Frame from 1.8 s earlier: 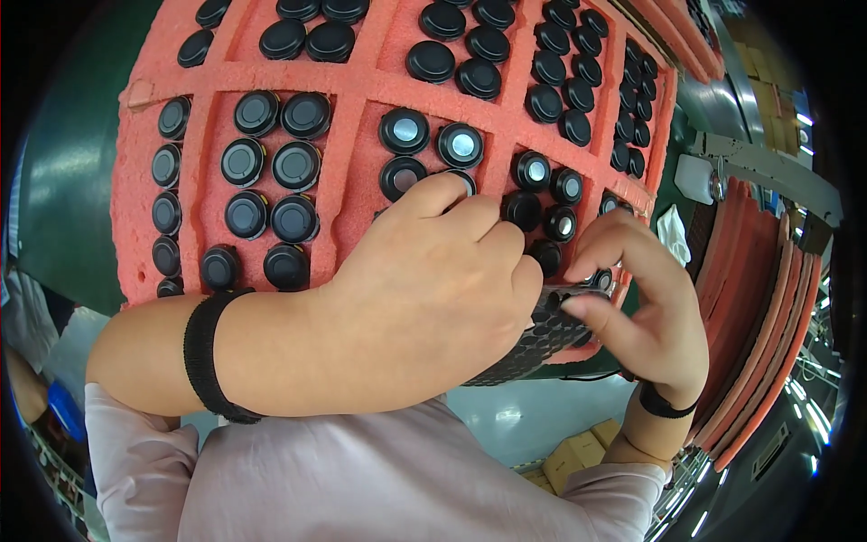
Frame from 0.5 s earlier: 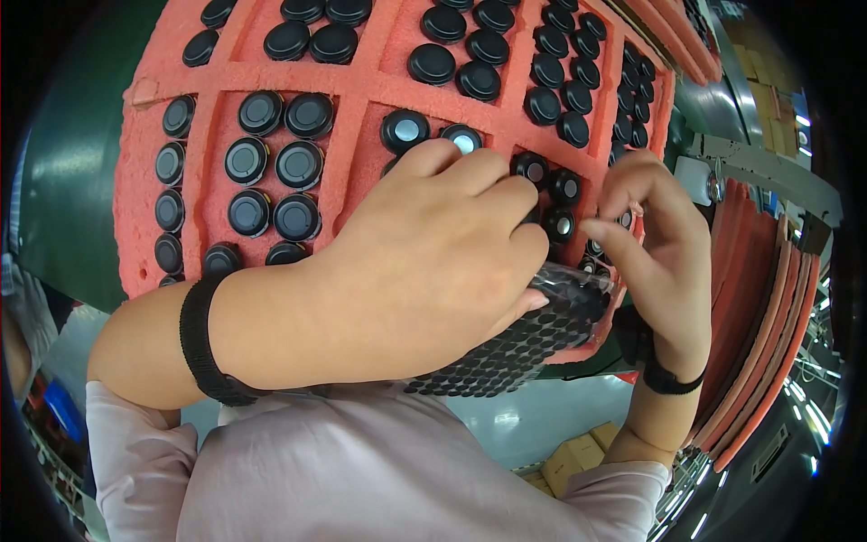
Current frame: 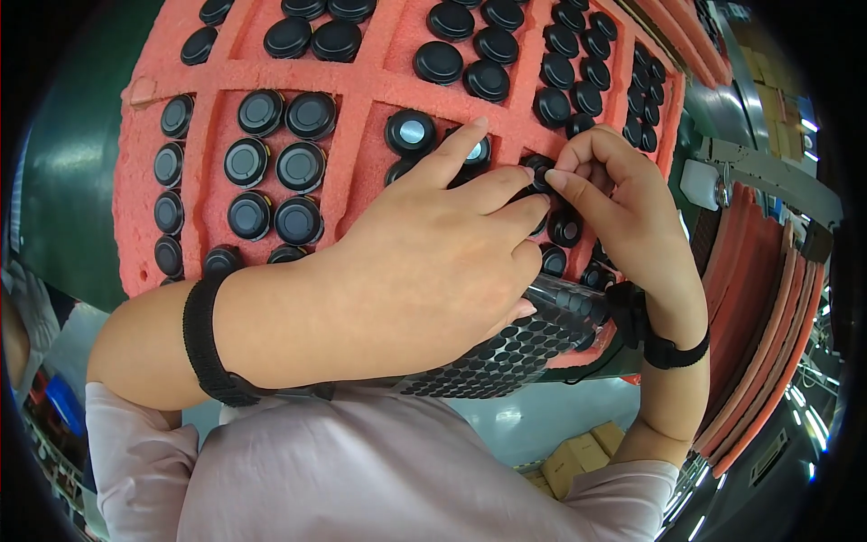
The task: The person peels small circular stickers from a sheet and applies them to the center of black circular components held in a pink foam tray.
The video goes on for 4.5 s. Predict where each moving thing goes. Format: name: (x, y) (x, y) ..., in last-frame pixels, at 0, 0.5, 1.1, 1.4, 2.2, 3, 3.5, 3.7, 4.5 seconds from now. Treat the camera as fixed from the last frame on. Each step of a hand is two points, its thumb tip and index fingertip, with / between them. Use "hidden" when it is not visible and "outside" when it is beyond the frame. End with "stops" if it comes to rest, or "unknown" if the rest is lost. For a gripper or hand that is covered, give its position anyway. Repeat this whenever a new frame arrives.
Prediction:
clear sheet of black round stickers: (515, 347) (515, 349) (523, 345) (524, 350) (523, 363) (549, 353) stops
small black round sticker: hidden hidden hidden hidden (550, 325) (573, 230) (569, 229) stops
left hand: (497, 313)/(489, 266) (502, 311)/(491, 264) (504, 299)/(504, 255) (496, 303)/(509, 260) (499, 325)/(499, 291) (508, 333)/(515, 296) (509, 333)/(517, 298) (511, 330)/(519, 295) (508, 318)/(522, 287)
right hand: (553, 179)/(562, 176) (552, 175)/(559, 176) (592, 268)/(605, 247) (575, 308)/(591, 285) (548, 324)/(573, 310) (583, 234)/(585, 228) (578, 233)/(582, 226) (577, 231)/(581, 225) (582, 323)/(601, 299)

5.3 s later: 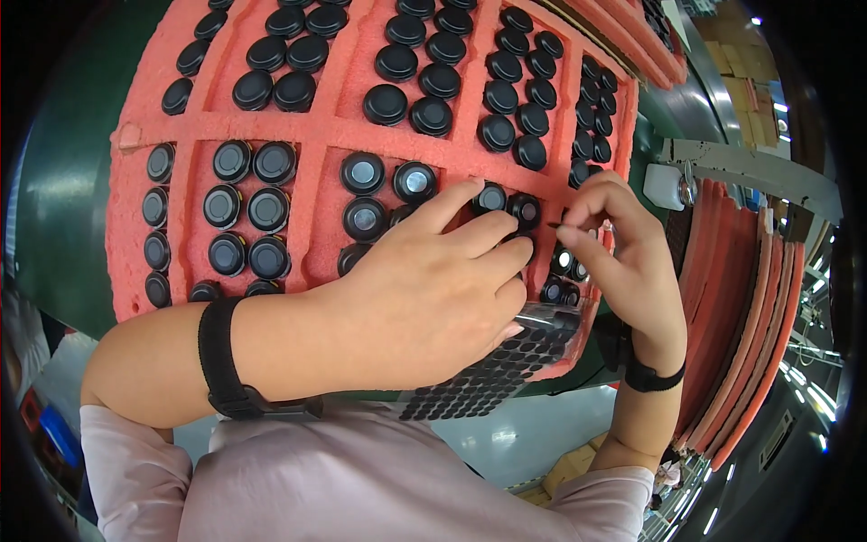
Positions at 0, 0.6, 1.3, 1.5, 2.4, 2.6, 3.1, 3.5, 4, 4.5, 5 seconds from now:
clear sheet of black round stickers: (501, 366) (493, 368) (496, 363) (497, 364) (452, 468) (399, 459) (382, 460) (374, 473) (379, 458) (373, 394) (358, 364)
small black round sticker: (555, 225) (529, 209) stops
left hand: (488, 328)/(488, 294) (485, 325)/(487, 288) (497, 320)/(490, 283) (489, 323)/(488, 287) (395, 464)/(386, 453) (354, 457)/(348, 445) (335, 454)/(337, 444) (341, 467)/(344, 459) (344, 445)/(359, 437) (336, 380)/(351, 354) (339, 334)/(333, 277)
right hand: (557, 244)/(574, 230) (540, 213)/(546, 209) (545, 209)/(554, 204) (562, 223)/(557, 205) (546, 225)/(534, 186) (561, 217)/(552, 183) (518, 413)/(526, 395) (422, 463)/(426, 472) (405, 446)/(419, 449) (406, 375)/(419, 370) (417, 343)/(430, 343)

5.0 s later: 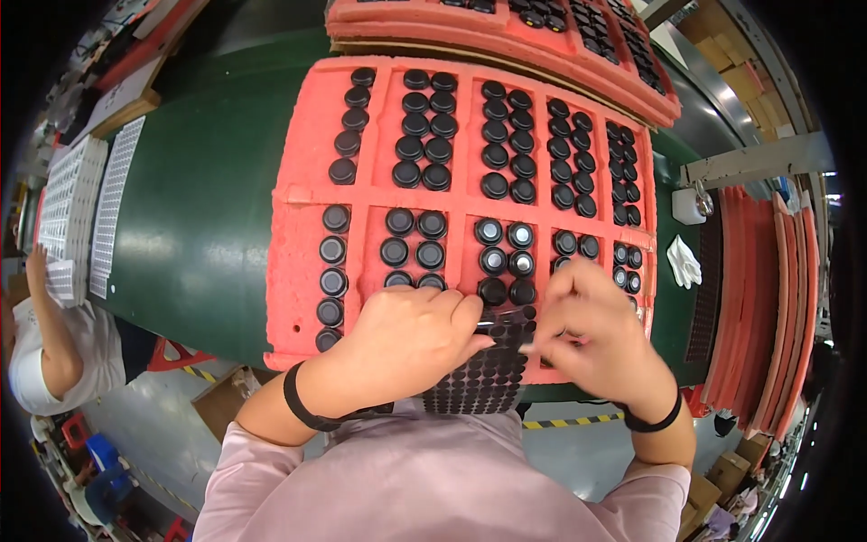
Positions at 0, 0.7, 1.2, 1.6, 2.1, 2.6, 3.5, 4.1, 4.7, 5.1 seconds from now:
clear sheet of black round stickers: (488, 366) (512, 364) (511, 363) (511, 363) (502, 364) (494, 364) (544, 367) (534, 369) stops
small black round sticker: (526, 350) (496, 261) stops
small black round sticker: hidden hidden hidden hidden hidden (540, 337) (555, 270) (524, 265) stops
left hand: (471, 346)/(470, 304) (477, 371)/(470, 335) unknown
right hand: (534, 338)/(544, 332) (515, 263)/(517, 257) (513, 260)/(515, 252) (534, 287)/(534, 271) (540, 351)/(548, 325) (548, 341)/(564, 319) (562, 278)/(566, 266) (539, 266)/(539, 261) (540, 264)/(541, 257) (541, 262)/(546, 256)

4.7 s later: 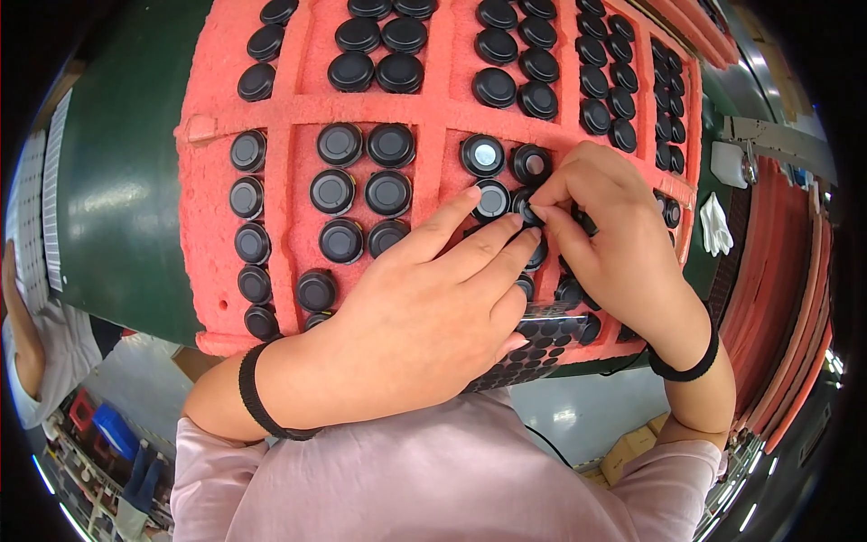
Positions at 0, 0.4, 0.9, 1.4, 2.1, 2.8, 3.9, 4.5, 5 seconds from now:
clear sheet of black round stickers: (535, 352) (535, 352) (527, 306) (496, 352) (493, 356) (513, 335) (517, 336) (516, 334) (510, 339)
small black round sticker: hidden hidden hidden hidden hidden (518, 160) (491, 157) (483, 155) (483, 155)
left hand: (494, 345)/(484, 303) (495, 340)/(491, 296) (503, 312)/(494, 243) (487, 288)/(481, 257) (489, 294)/(477, 262) (480, 304)/(479, 253) (487, 319)/(484, 261) (484, 305)/(476, 257) (464, 292)/(471, 265)
right hand: (553, 206)/(556, 197) (555, 205)/(563, 197) (589, 313)/(596, 246) (530, 294)/(538, 257) (536, 280)/(541, 260) (537, 166)/(547, 147) (517, 159)/(522, 149) (553, 206)/(564, 183) (531, 291)/(544, 257)

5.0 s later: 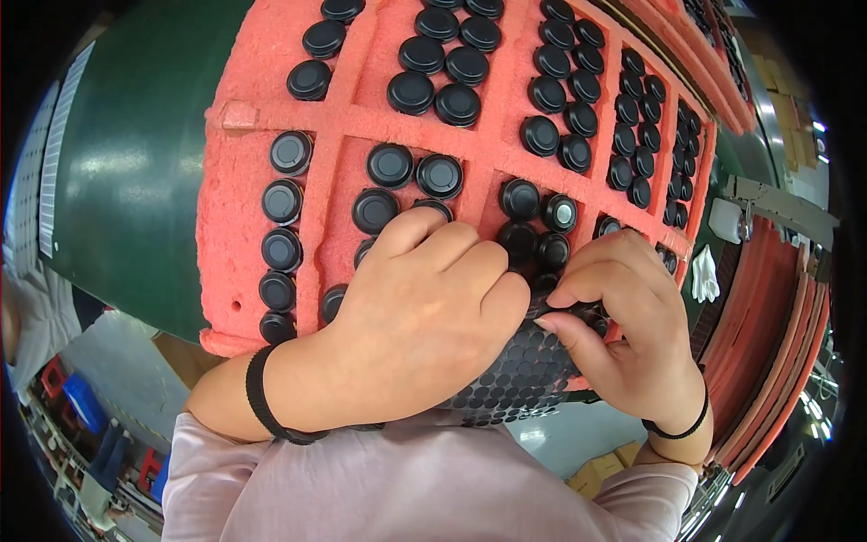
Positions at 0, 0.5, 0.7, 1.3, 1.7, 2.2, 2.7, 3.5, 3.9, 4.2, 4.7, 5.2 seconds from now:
clear sheet of black round stickers: (522, 369) (519, 368) (526, 363) (556, 368) (547, 365) (546, 364) (545, 362) (549, 380) (575, 391) (572, 375) (570, 369) (598, 444)
small black round sticker: hidden hidden (583, 296) (559, 214) (556, 213) (554, 211) (561, 211) stops
small black round sticker: hidden hidden hidden hidden hidden hidden hidden hidden (627, 278) (612, 233) (656, 221) (711, 310)
left hand: (481, 321)/(494, 298) (485, 316)/(477, 308) (489, 330)/(489, 303) (507, 361)/(528, 306) (499, 352)/(514, 297) (502, 350)/(514, 297) (513, 334)/(529, 284) (527, 334)/(535, 306) (537, 378)/(552, 343) (548, 355)/(567, 318) (544, 338)/(564, 304) (543, 460)/(565, 430)
right hand: (544, 327)/(564, 301) (551, 325)/(579, 311) (583, 292)/(613, 277) (573, 219)/(579, 209) (572, 215)/(576, 211) (570, 213)/(576, 208) (590, 311)/(607, 282) (560, 328)/(588, 313) (623, 279)/(649, 263) (614, 239)/(624, 234) (658, 223)/(657, 220) (710, 317)/(709, 308)

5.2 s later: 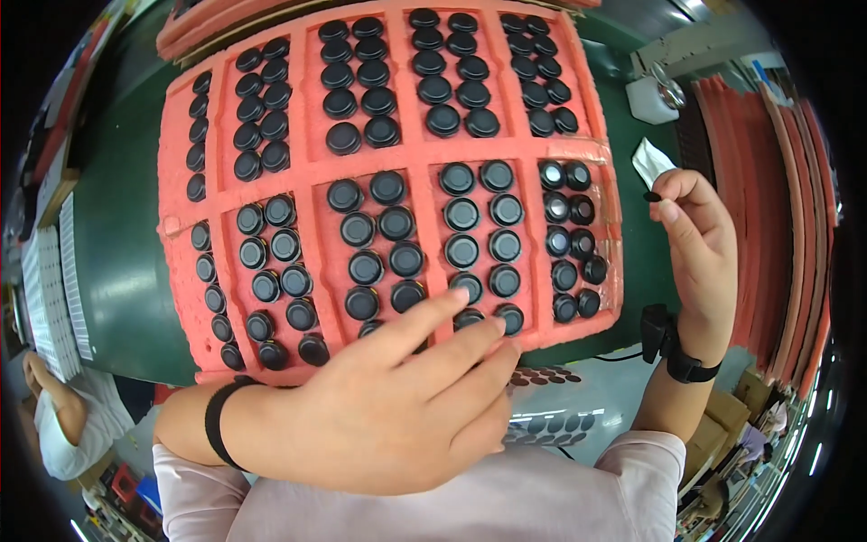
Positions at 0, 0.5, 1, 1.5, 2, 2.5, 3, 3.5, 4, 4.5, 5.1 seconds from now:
clear sheet of black round stickers: (542, 406) (561, 398) (558, 349) (562, 346) (561, 345) (559, 350) (549, 357) (561, 350) (575, 356) stops
small black round sticker: (652, 196) (617, 257) (555, 241) stops
small black round sticker: hidden hidden hidden hidden hidden hidden hidden (603, 297) (582, 248) stops
left hand: (478, 435)/(478, 395) (519, 386)/(533, 355) (517, 344)/(522, 310) (519, 349)/(519, 316) (518, 346)/(518, 313) (522, 342)/(526, 307) (522, 333)/(536, 307) (528, 338)/(532, 307) (550, 335)/(550, 307) stops
right hand: (660, 207)/(657, 198) (624, 257)/(626, 256) (561, 243)/(570, 242) (565, 247)/(573, 243) (565, 245)/(572, 240) (580, 265)/(587, 251) (563, 329)/(580, 308) (595, 299)/(619, 284) (589, 251)/(595, 247) stops

